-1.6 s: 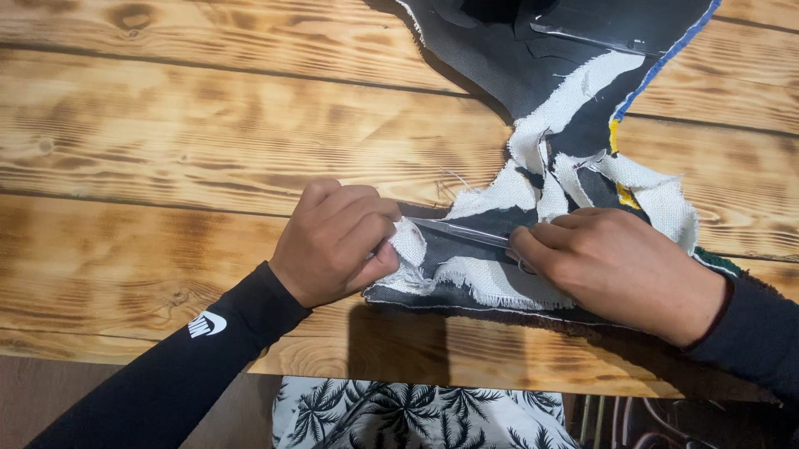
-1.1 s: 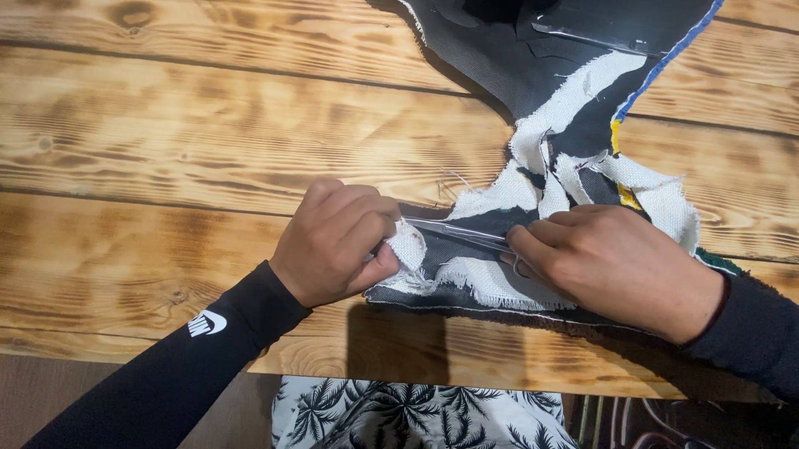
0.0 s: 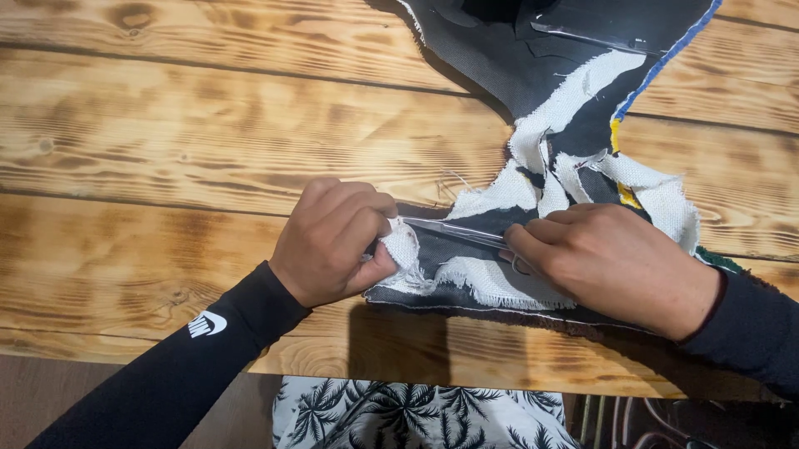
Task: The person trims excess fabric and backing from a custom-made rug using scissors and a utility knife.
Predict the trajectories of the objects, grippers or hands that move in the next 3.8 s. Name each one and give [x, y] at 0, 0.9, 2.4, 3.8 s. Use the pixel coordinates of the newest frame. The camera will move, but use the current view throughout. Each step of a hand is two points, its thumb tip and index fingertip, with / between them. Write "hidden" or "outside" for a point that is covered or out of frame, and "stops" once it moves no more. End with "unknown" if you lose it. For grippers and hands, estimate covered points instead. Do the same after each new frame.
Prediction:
left hand: [382, 240]/[376, 232] [395, 194]/[385, 195] [386, 184]/[384, 183] [383, 187]/[385, 183]
right hand: [545, 258]/[524, 238] [498, 288]/[524, 272] [489, 281]/[526, 267] [491, 277]/[533, 262]

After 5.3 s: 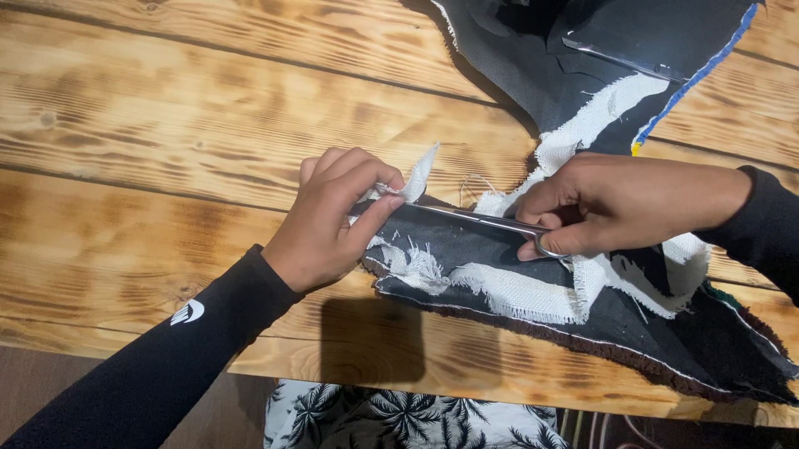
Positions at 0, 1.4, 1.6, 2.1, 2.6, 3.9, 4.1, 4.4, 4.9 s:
right hand: [537, 253]/[588, 230] [526, 253]/[571, 233] [531, 250]/[581, 233] [530, 256]/[577, 224] [534, 264]/[568, 245] [537, 246]/[548, 241] [538, 243]/[547, 235] [539, 251]/[552, 243] [533, 256]/[546, 245]

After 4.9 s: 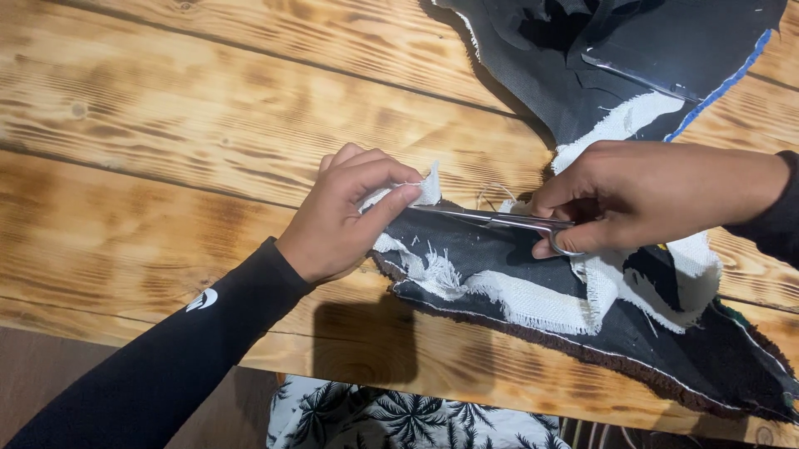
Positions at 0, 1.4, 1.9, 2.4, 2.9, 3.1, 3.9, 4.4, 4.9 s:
metal scissors: [502, 220] [494, 223] [489, 223] [490, 228] [482, 226] [485, 230] [486, 226] [487, 220] [497, 221]
left hand: [415, 197]/[417, 195] [414, 196]/[416, 191] [413, 195]/[419, 185] [410, 194]/[418, 184] [408, 192]/[420, 186] [405, 203]/[423, 181] [397, 194]/[404, 191] stops
right hand: [547, 259]/[559, 248] [543, 256]/[591, 235] [536, 253]/[568, 244] [532, 262]/[556, 251] [525, 264]/[542, 254] [524, 274]/[543, 258] [536, 263]/[572, 240] [531, 251]/[566, 240] [545, 254]/[580, 237]

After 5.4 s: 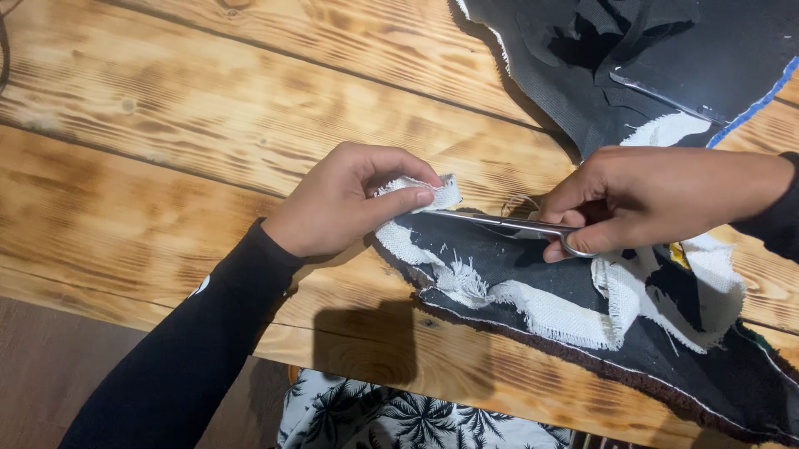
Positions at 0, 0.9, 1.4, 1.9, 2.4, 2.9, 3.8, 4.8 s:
left hand: [428, 200]/[442, 190] [430, 201]/[442, 192] [432, 198]/[443, 190] [422, 210]/[433, 182] [422, 216]/[436, 185] [421, 214]/[428, 207] [420, 203]/[423, 199] [421, 200]/[424, 197]
right hand: [566, 251]/[603, 230] [579, 239]/[624, 219] [587, 241]/[623, 209] [562, 244]/[584, 245] [566, 244]/[587, 242] [568, 244]/[603, 226] [576, 238]/[607, 218] [561, 255]/[599, 241]

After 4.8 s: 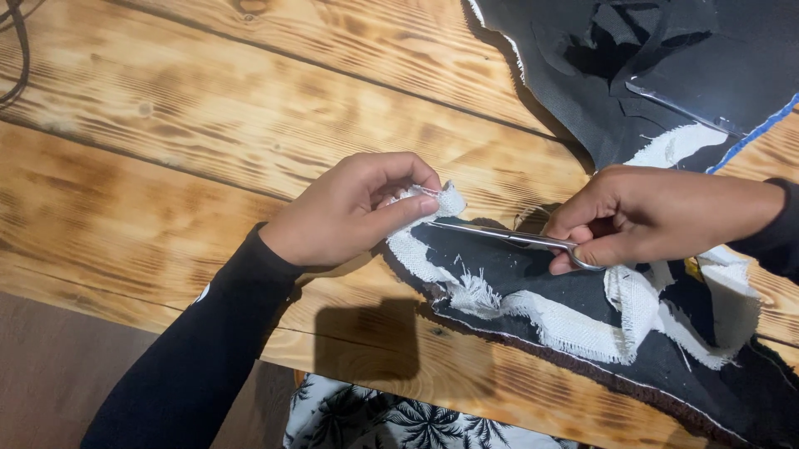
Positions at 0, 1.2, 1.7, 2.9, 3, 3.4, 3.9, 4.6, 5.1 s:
metal scissors: [518, 237] [518, 239] [521, 238] [496, 237] [496, 236] [496, 236] [510, 224] [512, 218] [512, 216]
long white fabric strip: [577, 332] [576, 335] [573, 334] [567, 340] stops
left hand: [434, 207]/[437, 203] [435, 209]/[441, 203] [434, 211]/[443, 203] [403, 232]/[408, 202] [401, 231]/[410, 201] [400, 232]/[410, 205] [403, 233]/[413, 204] stops
right hand: [574, 264]/[614, 251] [574, 271]/[597, 265] [581, 264]/[599, 263] [548, 262]/[576, 246] [545, 262]/[557, 265] [546, 256]/[573, 255] [569, 244]/[588, 231] [568, 238]/[584, 227] [565, 243]/[571, 239]

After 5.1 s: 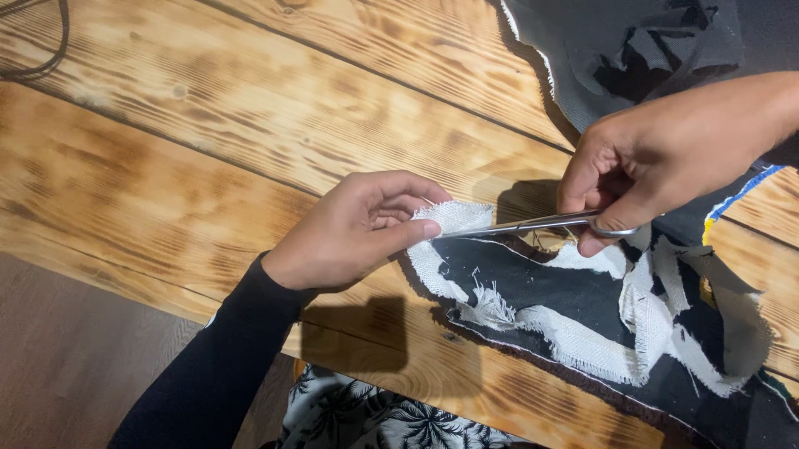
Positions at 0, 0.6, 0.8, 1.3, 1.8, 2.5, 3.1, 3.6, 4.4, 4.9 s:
metal scissors: [539, 222] [540, 221] [540, 221] [547, 225] [528, 219] [616, 177] [723, 198] [680, 213] [784, 76] outside
long white fabric strip: [593, 352] [592, 352] [592, 352] [595, 354] [593, 351] [628, 361] [681, 288] [676, 297] outside outside
left hand: [435, 232]/[446, 202] [435, 230]/[447, 202] [434, 232]/[449, 203] [430, 225]/[443, 197] [420, 211]/[435, 184] [505, 159]/[533, 137] [658, 319]/[689, 287] [621, 346]/[648, 312] outside [632, 49]/[652, 23]
right hand: [593, 253]/[597, 249] [596, 251]/[613, 257] [599, 249]/[622, 250] [617, 258]/[617, 250] [594, 244]/[598, 238] [656, 227]/[649, 218] [719, 254]/[733, 226] [662, 247]/[707, 208] outside [794, 10]/outside

